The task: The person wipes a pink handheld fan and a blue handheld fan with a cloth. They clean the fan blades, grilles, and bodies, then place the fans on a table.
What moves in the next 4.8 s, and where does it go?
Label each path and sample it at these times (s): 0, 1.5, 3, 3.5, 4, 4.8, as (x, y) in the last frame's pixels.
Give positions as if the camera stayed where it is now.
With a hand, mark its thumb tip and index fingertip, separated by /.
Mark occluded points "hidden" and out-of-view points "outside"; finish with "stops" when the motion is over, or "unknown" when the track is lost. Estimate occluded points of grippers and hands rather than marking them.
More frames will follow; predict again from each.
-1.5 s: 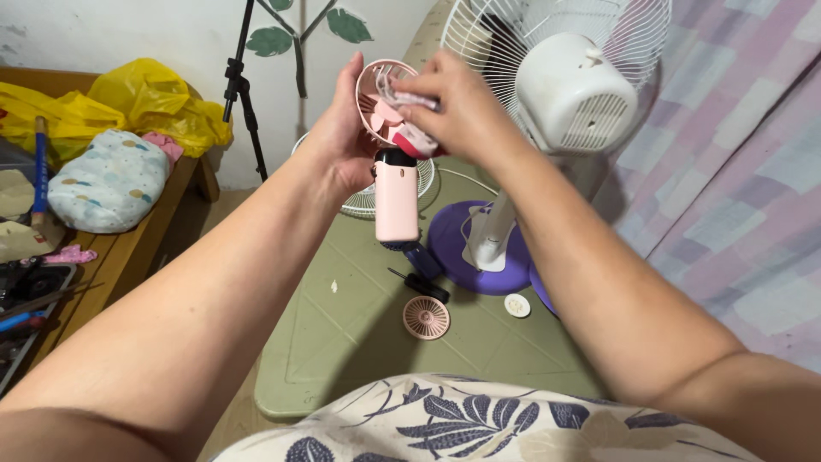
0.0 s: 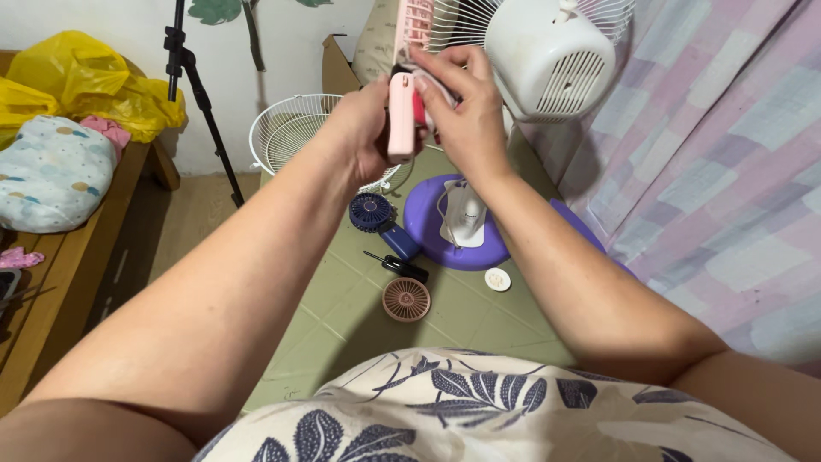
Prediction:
pink handheld fan: (405, 80) (369, 93) (367, 91) (374, 97) (374, 100) (359, 108)
pink cloth with red trim: (425, 100) (399, 97) hidden hidden (442, 65) (407, 103)
left hand: (383, 66)/(417, 88) (360, 64)/(397, 100) (343, 60)/(387, 88) (350, 63)/(384, 91) (352, 66)/(386, 98) (345, 76)/(384, 103)
right hand: (422, 86)/(418, 54) (397, 78)/(389, 57) unknown

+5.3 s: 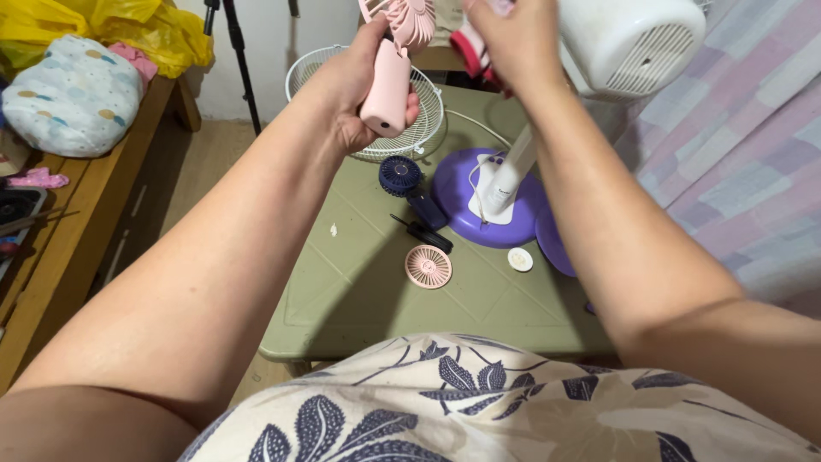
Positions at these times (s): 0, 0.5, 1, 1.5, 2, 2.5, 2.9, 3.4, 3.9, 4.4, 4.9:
pink handheld fan: (394, 59) (392, 63) (385, 60) (378, 52) (367, 43) (385, 49) (401, 58) (404, 71) (408, 81) (408, 87) (413, 69)
pink cloth with red trim: (472, 46) (472, 58) (444, 83) (469, 79) (420, 123) (424, 95) (480, 43) (451, 57) (440, 76) (445, 82) (474, 128)
left hand: (381, 18)/(407, 60) (374, 30)/(406, 69) (365, 22)/(403, 64) (358, 17)/(399, 53) outside/(399, 33) (371, 3)/(400, 43) (388, 9)/(413, 55) (401, 46)/(417, 85) (424, 87)/(420, 89) (423, 88)/(421, 87) (416, 76)/(414, 71)
right hand: outside (453, 22)/outside (429, 51)/(418, 28) (446, 28)/(430, 23) (397, 70)/(379, 49) (410, 58)/(403, 29) outside (441, 22)/outside (431, 38)/(426, 15) (438, 40)/(438, 18) (459, 88)/(463, 77)

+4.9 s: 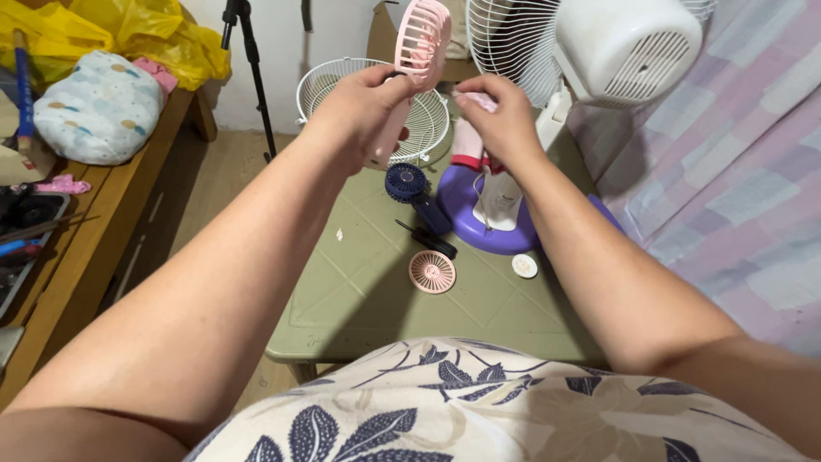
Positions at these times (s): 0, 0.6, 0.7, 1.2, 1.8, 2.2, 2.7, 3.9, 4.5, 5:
pink handheld fan: (409, 80) (352, 170) (343, 170) (364, 193) (393, 263) stops
blue handheld fan: (417, 198) (417, 198) (417, 198) (417, 198) (417, 198) (417, 198) (417, 198) (414, 58) (406, 60) (407, 41)
pink cloth with red trim: (471, 136) (465, 184) (465, 188) (475, 216) (473, 255) (449, 217) (420, 197) (445, 88) (442, 70) (416, 81)
left hand: (411, 86)/(410, 82) (363, 187)/(355, 164) (355, 190)/(336, 160) (374, 215)/(345, 179) (402, 273)/(384, 240) (379, 230)/(367, 218) (367, 223)/(354, 212) (362, 3)/(431, 24) (365, 5)/(411, 29) (396, 7)/(433, 30)
right hand: (455, 97)/(459, 87) (464, 140)/(463, 133) (466, 143)/(464, 135) (477, 174)/(475, 167) (463, 224)/(464, 218) (439, 194)/(449, 182) (414, 217)/(431, 182) (449, 72)/(455, 41) (438, 70)/(437, 27) (420, 67)/(407, 44)

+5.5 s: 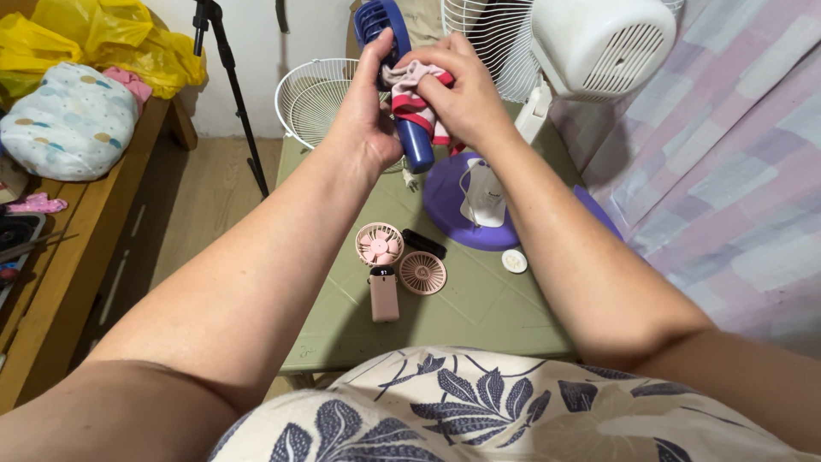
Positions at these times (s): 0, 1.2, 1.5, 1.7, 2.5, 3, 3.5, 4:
blue handheld fan: (396, 74) (397, 84) (375, 74) (353, 46) (400, 103) (418, 106) (392, 40) (390, 51)
pink cloth with red trim: (417, 95) (443, 120) (388, 89) (364, 100) (412, 47) (463, 90) (400, 95) (447, 70)
left hand: (379, 31)/(426, 54) (365, 56)/(408, 91) (345, 62)/(393, 76) (323, 45)/(361, 59) (368, 44)/(414, 89) (389, 64)/(428, 125) (354, 18)/(406, 61) (336, 10)/(405, 57)
right hand: (419, 82)/(405, 65) (445, 91)/(443, 69) (391, 101)/(387, 62) (374, 136)/(360, 99) (427, 76)/(422, 41) (468, 32)/(447, 40) (411, 123)/(409, 77) (455, 81)/(441, 31)

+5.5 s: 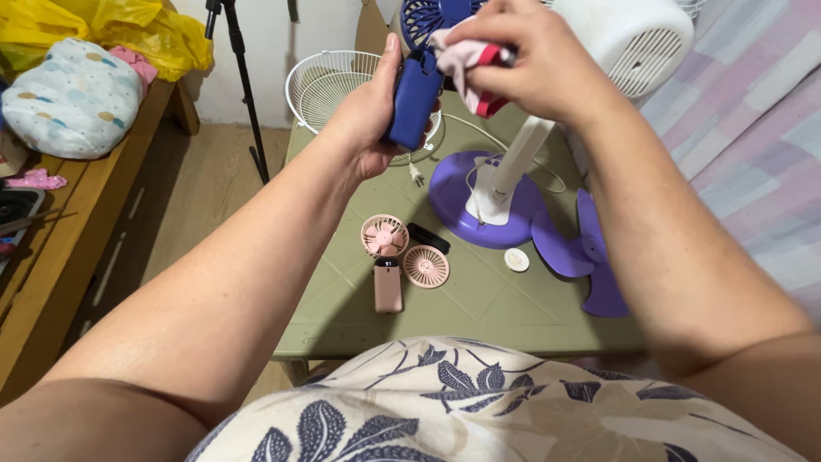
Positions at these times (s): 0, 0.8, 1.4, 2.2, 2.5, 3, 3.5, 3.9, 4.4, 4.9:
blue handheld fan: (422, 62) (411, 64) (400, 70) (408, 82) (404, 84) (406, 51) (403, 38) (380, 53) (374, 46) (385, 27)
pink cloth with red trim: (471, 67) (483, 53) (432, 69) (463, 66) (429, 93) (406, 84) (387, 73) (445, 101) (383, 110) (389, 77)
left hand: (387, 39)/(431, 86) (379, 41)/(419, 85) (384, 44)/(413, 83) (384, 67)/(411, 102) (384, 66)/(413, 100) (373, 57)/(409, 78) (367, 60)/(401, 69) (356, 38)/(388, 68) (352, 48)/(384, 58) (371, 39)/(394, 46)
right hand: (470, 71)/(453, 40) (491, 51)/(464, 29) (426, 79)/(413, 55) (457, 76)/(448, 63) (434, 95)/(424, 88) (419, 90)/(418, 55) (397, 83)/(391, 43) (440, 87)/(444, 62) (389, 135)/(379, 89) (392, 76)/(386, 36)

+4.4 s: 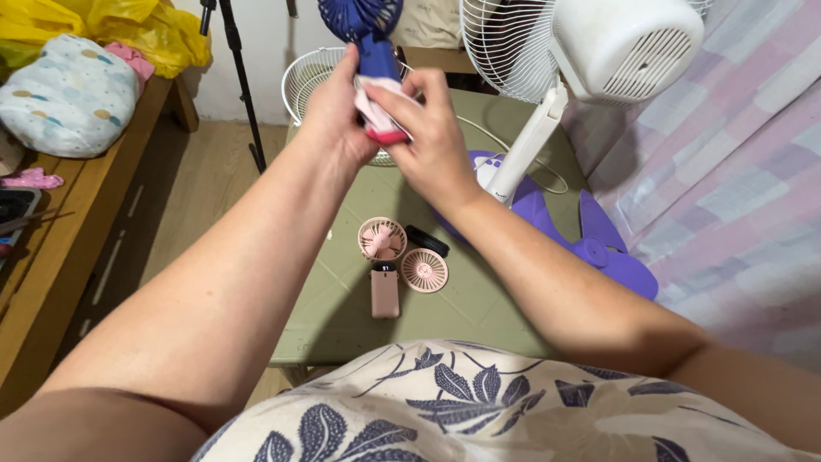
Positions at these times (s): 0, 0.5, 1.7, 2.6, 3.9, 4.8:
blue handheld fan: (372, 46) (383, 26) (381, 33) (430, 69) (415, 64) (412, 62)
pink cloth with red trim: (381, 110) (387, 78) (390, 78) (475, 69) (444, 64) (464, 66)
left hand: (350, 47)/(382, 58) (369, 39)/(392, 46) (357, 34)/(396, 53) (439, 109)/(437, 100) (426, 114)/(420, 84) (422, 108)/(419, 90)
right hand: (386, 135)/(377, 89) (390, 77)/(384, 37) (393, 90)/(386, 45) outside/(458, 3) (448, 63)/(441, 37) (469, 61)/(451, 34)

